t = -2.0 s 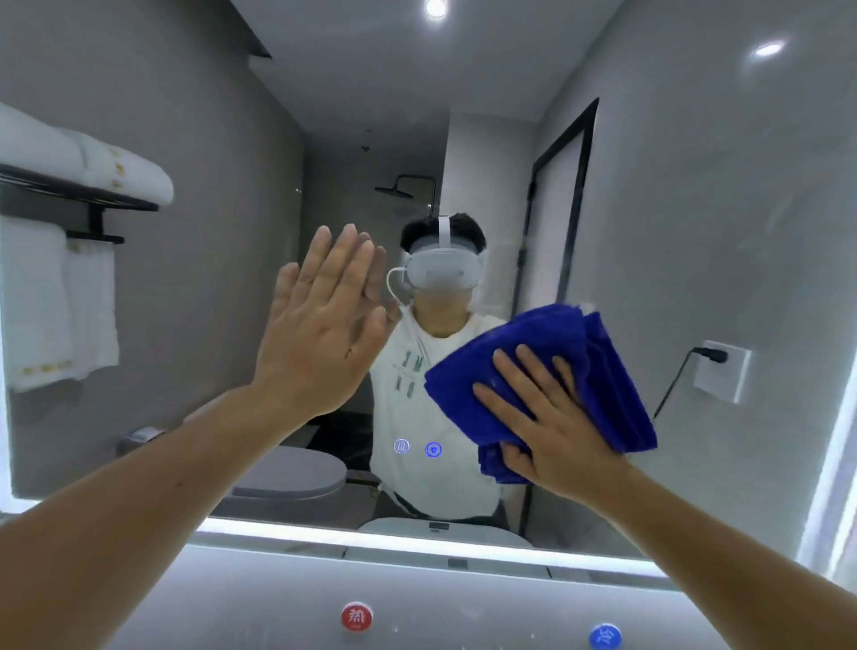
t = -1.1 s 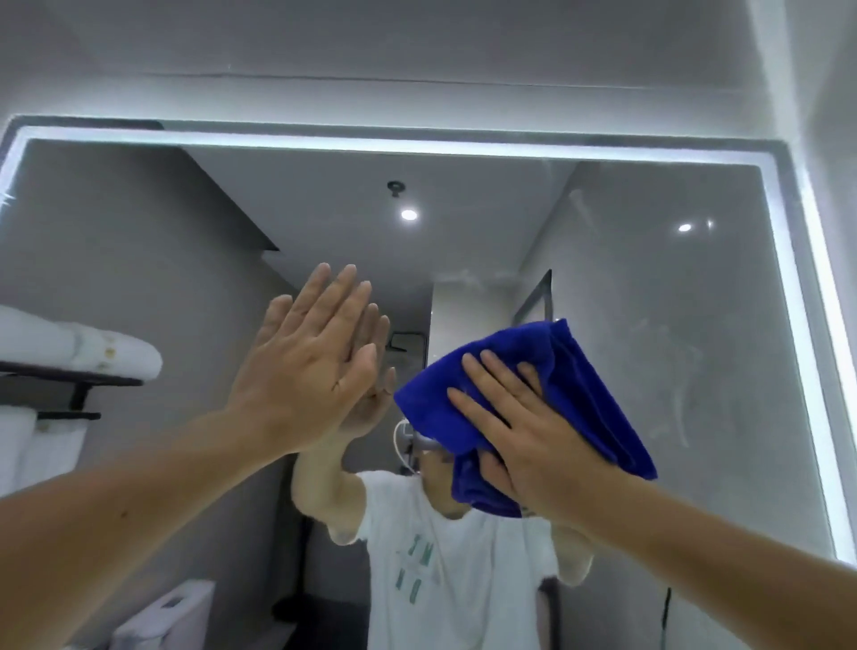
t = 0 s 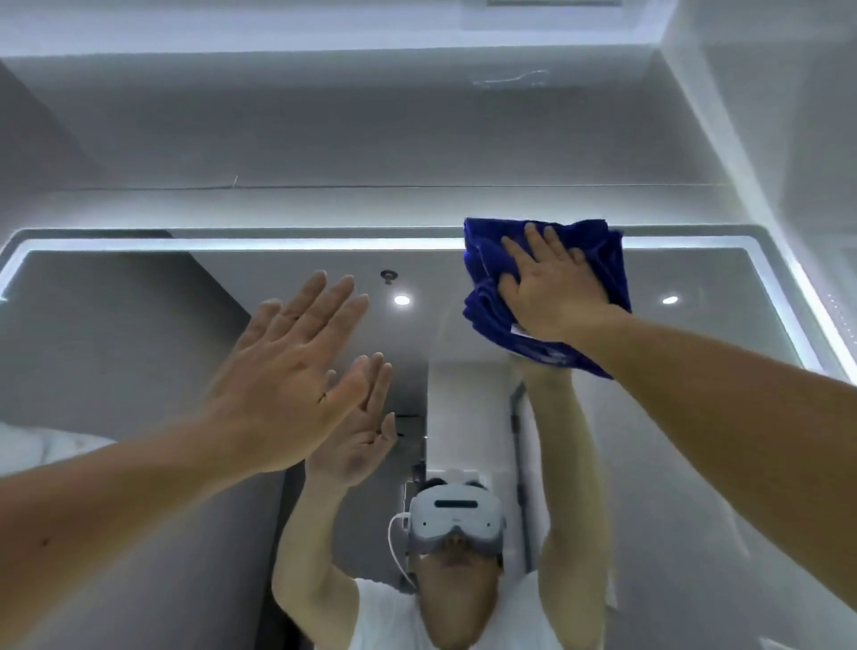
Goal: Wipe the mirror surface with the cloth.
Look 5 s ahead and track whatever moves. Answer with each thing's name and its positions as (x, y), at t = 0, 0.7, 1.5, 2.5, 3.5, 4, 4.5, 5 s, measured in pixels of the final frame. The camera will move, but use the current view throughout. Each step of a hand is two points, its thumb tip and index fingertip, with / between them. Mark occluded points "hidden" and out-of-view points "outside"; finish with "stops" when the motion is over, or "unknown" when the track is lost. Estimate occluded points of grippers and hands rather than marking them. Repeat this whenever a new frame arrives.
blue cleaning cloth: (546, 288) (622, 263) (604, 262) (619, 426) (557, 283) (529, 498) (469, 277) (484, 512)
left hand: (363, 356)/(360, 277) (390, 327)/(384, 255) (442, 317)/(440, 249) (505, 355)/(486, 286) (404, 326)/(398, 246) (392, 337)/(388, 254) (331, 344)/(336, 264) (279, 379)/(287, 302)
right hand: (507, 269)/(508, 233) (582, 238)/(599, 206) (556, 236)/(564, 203) (574, 453)/(544, 390) (504, 262)/(517, 222) (503, 570)/(442, 507) (417, 264)/(425, 220) (468, 572)/(408, 522)

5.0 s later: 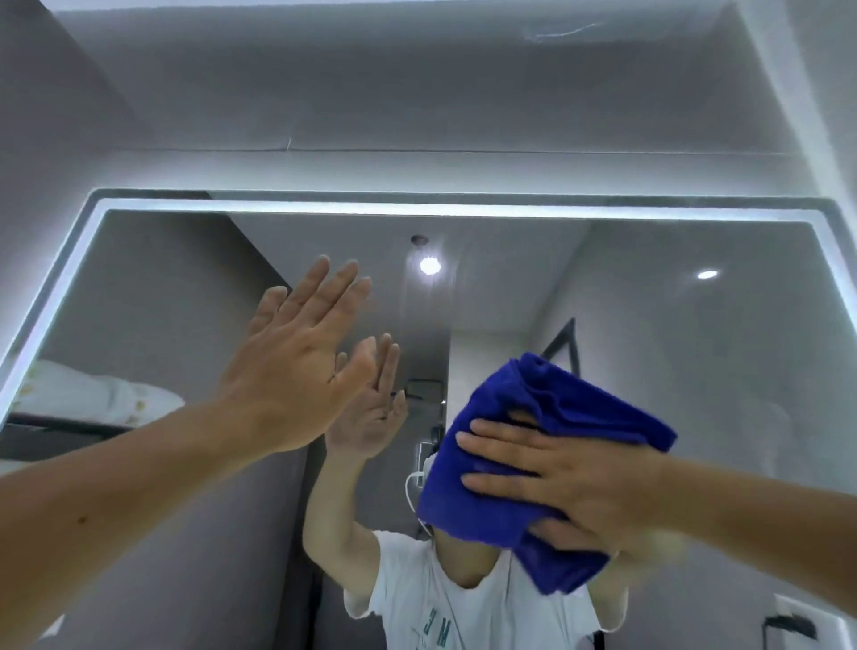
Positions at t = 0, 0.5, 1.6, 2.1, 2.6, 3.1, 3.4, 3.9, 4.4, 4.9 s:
blue cleaning cloth: (538, 465) (540, 354) outside outside outside outside outside outside outside outside
left hand: (368, 335)/(365, 264) (427, 386)/(418, 313) (528, 631)/(497, 531) outside/(571, 602) outside/(574, 586) outside/(535, 612) outside/(518, 595) outside/(556, 633) outside/(638, 622) outside
right hand: (522, 516)/(467, 470) (484, 362)/(482, 304) outside/(601, 571) outside outside/(717, 600) outside outside/(623, 634) outside (802, 584)/(801, 510) outside

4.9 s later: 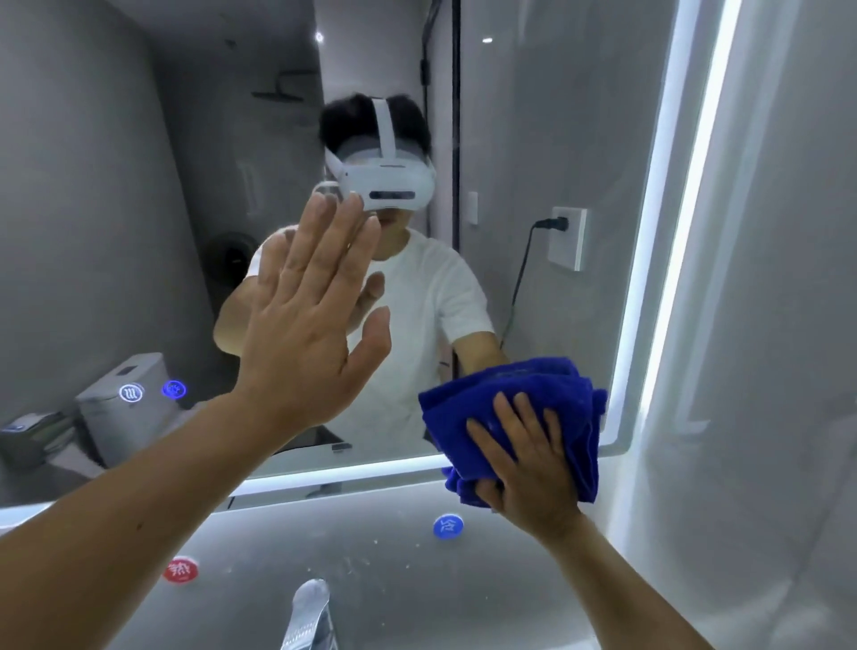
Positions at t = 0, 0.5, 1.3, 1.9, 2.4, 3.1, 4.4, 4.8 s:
blue cleaning cloth: (516, 426) (537, 229) (548, 167) (535, 346) (604, 272) (617, 320) (508, 387) (636, 87)
left hand: (378, 297)/(364, 216) (366, 272)/(346, 187) (361, 252)/(343, 162) (361, 226)/(346, 130) (428, 240)/(419, 150) (424, 241)/(417, 141) (412, 272)/(404, 182) (423, 212)/(414, 107)
right hand: (474, 451)/(469, 406) (479, 236)/(512, 163) (493, 176)/(514, 95) (491, 366)/(483, 314) (565, 274)/(586, 213) (579, 310)/(593, 261) (473, 409)/(461, 359) (597, 61)/outside

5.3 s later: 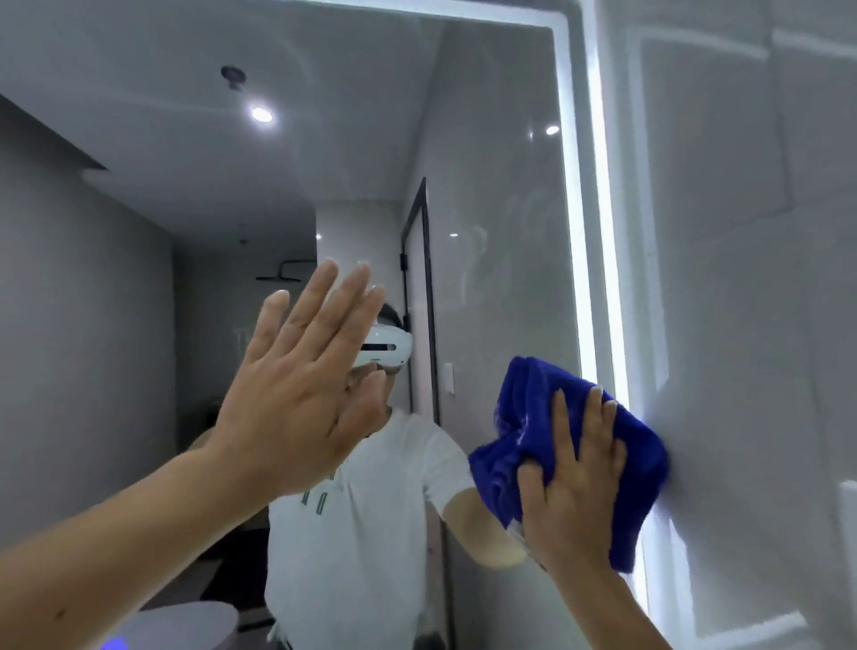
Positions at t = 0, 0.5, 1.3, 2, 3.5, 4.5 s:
blue cleaning cloth: (569, 456) (430, 310) (368, 394) (388, 102) (336, 55) (417, 217)
left hand: (381, 366)/(375, 288) (353, 249)/(349, 161) (251, 222)/(247, 134) (83, 150)/(83, 37) (84, 170)/(91, 73) (235, 189)/(232, 98)
right hand: (534, 452)/(554, 394) (378, 317)/(390, 245) (317, 428)/(301, 348) (317, 73)/(348, 3) (259, 20)/outside (373, 231)/(374, 157)

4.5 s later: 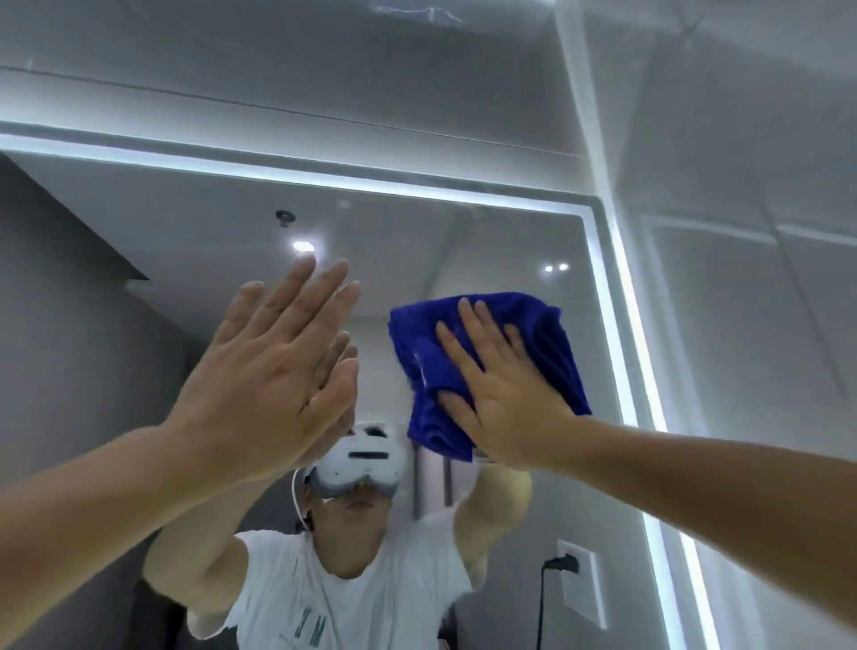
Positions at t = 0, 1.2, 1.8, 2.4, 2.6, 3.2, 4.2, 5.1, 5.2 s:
blue cleaning cloth: (485, 371) (525, 237) (581, 246) (339, 261) (328, 426) (323, 301) (371, 534) outside (485, 637)
left hand: (348, 358)/(350, 280) (388, 315)/(391, 251) (370, 252)/(361, 183) (203, 274)/(210, 194) (196, 277)/(200, 199) (167, 313)/(183, 231) (228, 440)/(230, 361) (346, 480)/(340, 398) (357, 490)/(350, 410)
right hand: (444, 383)/(446, 317) (489, 198)/(506, 165) (551, 215)/(567, 183) (284, 276)/(267, 218) (302, 472)/(250, 427) (254, 311)/(250, 244) (321, 603)/(283, 530) outside/(393, 612) outside/(414, 619)

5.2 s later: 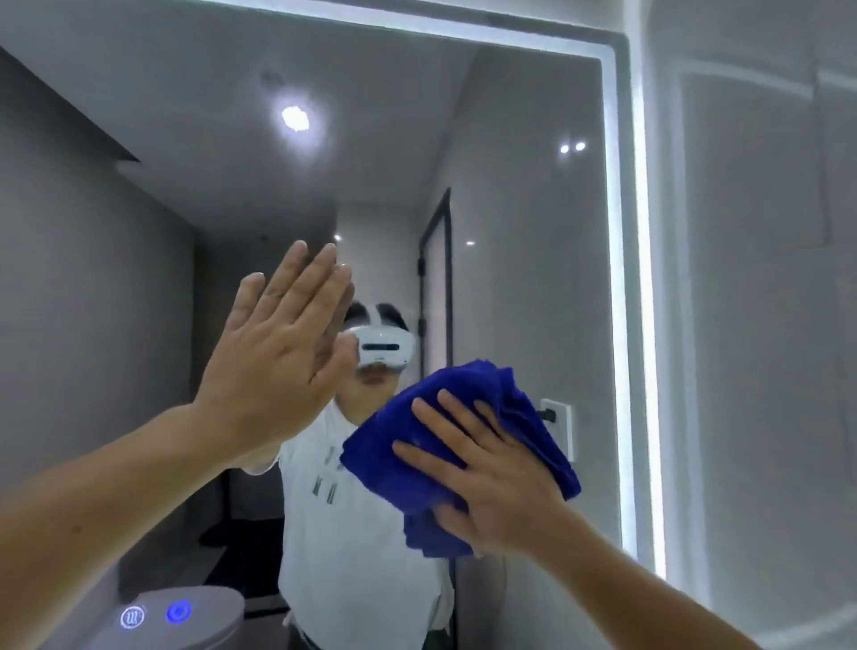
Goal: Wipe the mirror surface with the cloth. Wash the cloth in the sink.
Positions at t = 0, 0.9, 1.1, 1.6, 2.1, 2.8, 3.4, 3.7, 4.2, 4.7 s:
blue cleaning cloth: (462, 453) (569, 483) (591, 293) (598, 516) outside outside outside outside hidden hidden
left hand: (347, 331)/(340, 266) (416, 361)/(405, 292) (440, 358)/(431, 291) (464, 435)/(463, 365) (494, 535)/(479, 448) outside outside outside unknown
right hand: (436, 492)/(404, 439) (528, 486)/(528, 421) (554, 280)/(572, 235) (564, 516)/(574, 464) outside outside outside outside outside unknown

